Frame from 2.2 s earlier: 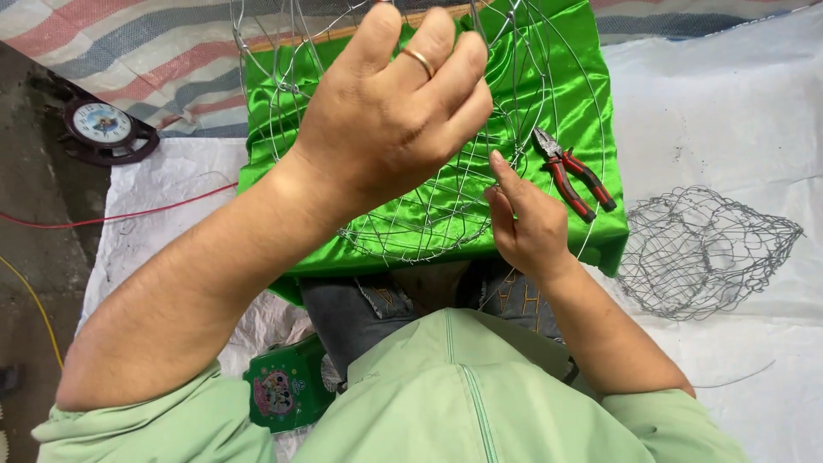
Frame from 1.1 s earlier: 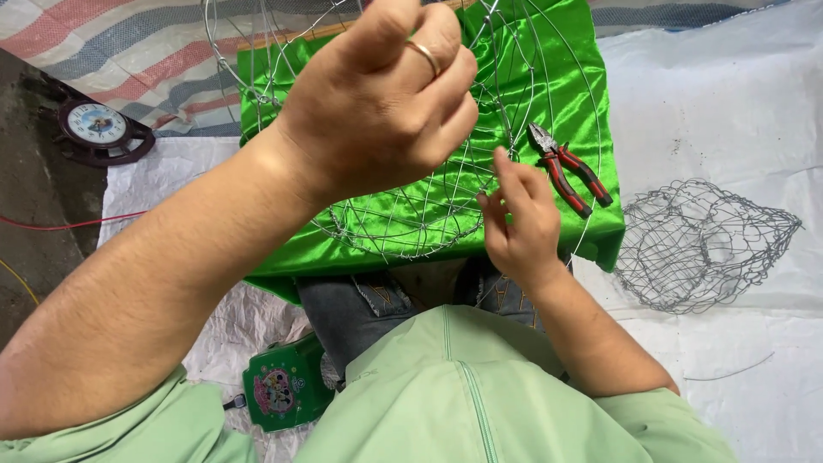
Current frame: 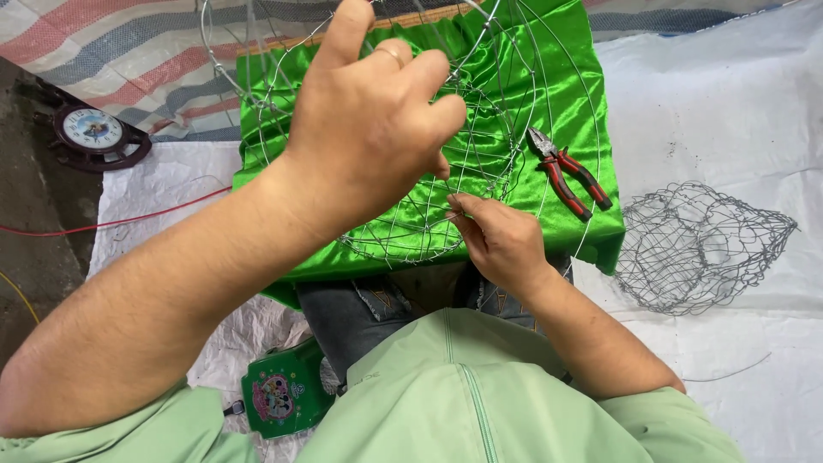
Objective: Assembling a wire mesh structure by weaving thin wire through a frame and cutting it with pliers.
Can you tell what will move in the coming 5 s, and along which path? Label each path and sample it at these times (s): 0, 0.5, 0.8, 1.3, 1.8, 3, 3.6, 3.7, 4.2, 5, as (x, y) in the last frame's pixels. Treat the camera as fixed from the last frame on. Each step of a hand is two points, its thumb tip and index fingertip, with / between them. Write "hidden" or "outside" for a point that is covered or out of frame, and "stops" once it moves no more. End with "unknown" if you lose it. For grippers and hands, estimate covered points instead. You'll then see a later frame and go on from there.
round wire basket frame with mesh base: (392, 122) (390, 124) (391, 121) (390, 123) (381, 132) (395, 135) (381, 127) (381, 127) (387, 127) (366, 139)
left hand: (434, 147)/(420, 124) (408, 113)/(397, 122) (413, 80)/(407, 92) (425, 80)/(406, 94) (423, 83)/(410, 99) (520, 69)/(439, 74) (428, 178)/(436, 180) (419, 161)/(432, 201) (372, 176)/(357, 157) (397, 153)/(404, 163)
right hand: (454, 214)/(453, 198) (457, 212)/(455, 191) (458, 213)/(454, 185) (456, 212)/(454, 170) (466, 158)/(450, 180) (521, 145)/(517, 173) (485, 174)/(469, 156) (474, 172)/(458, 162) (476, 174)/(464, 145) (444, 116)/(432, 90)

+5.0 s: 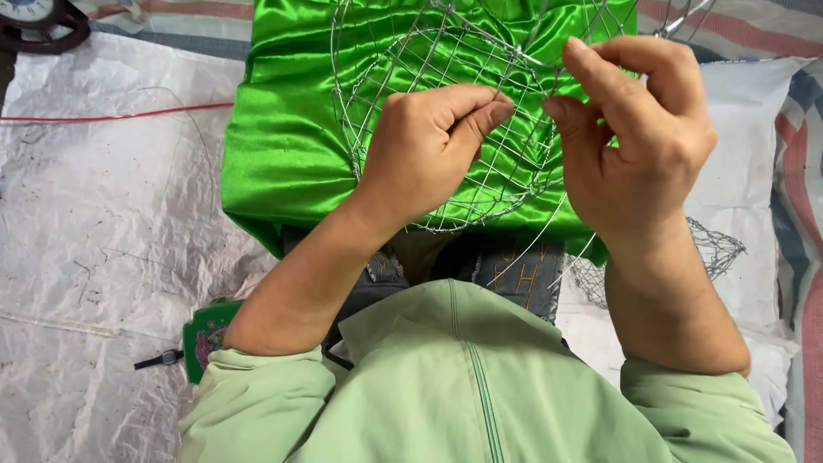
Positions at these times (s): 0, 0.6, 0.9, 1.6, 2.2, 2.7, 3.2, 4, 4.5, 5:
round wire basket frame with mesh base: (469, 84) (476, 86) (482, 89) (456, 94) (461, 84) (460, 81) (451, 66) (451, 56) (448, 58) (452, 69)
left hand: (506, 108)/(500, 120) (488, 91)/(488, 100) (424, 151)/(418, 120) (427, 208)/(430, 200) (425, 177)/(417, 153) (418, 164)/(416, 147) (502, 93)/(461, 34) (475, 50)/(478, 28) (476, 67)/(489, 32) (485, 87)/(478, 4)
right hand: (552, 81)/(571, 46) (532, 188)/(539, 174) (509, 224)/(508, 220) (432, 229)/(428, 217) (447, 197)/(457, 164) (447, 194)/(451, 163) outside outside outside unknown

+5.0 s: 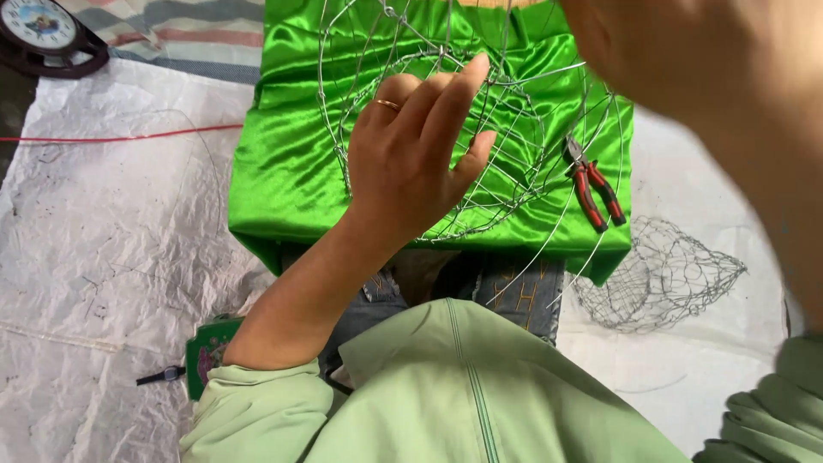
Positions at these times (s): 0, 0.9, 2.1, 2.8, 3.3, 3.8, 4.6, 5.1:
round wire basket frame with mesh base: (453, 106) (457, 120) (442, 117) (454, 122) (463, 117) (529, 106) (563, 48) (571, 93)
left hand: (483, 123)/(480, 53) (466, 174)/(472, 124) (408, 229)/(388, 208) (383, 194)/(312, 140) (375, 151)/(321, 97) (397, 114)/(395, 27) (418, 136)/(393, 87) (433, 170)/(448, 132)

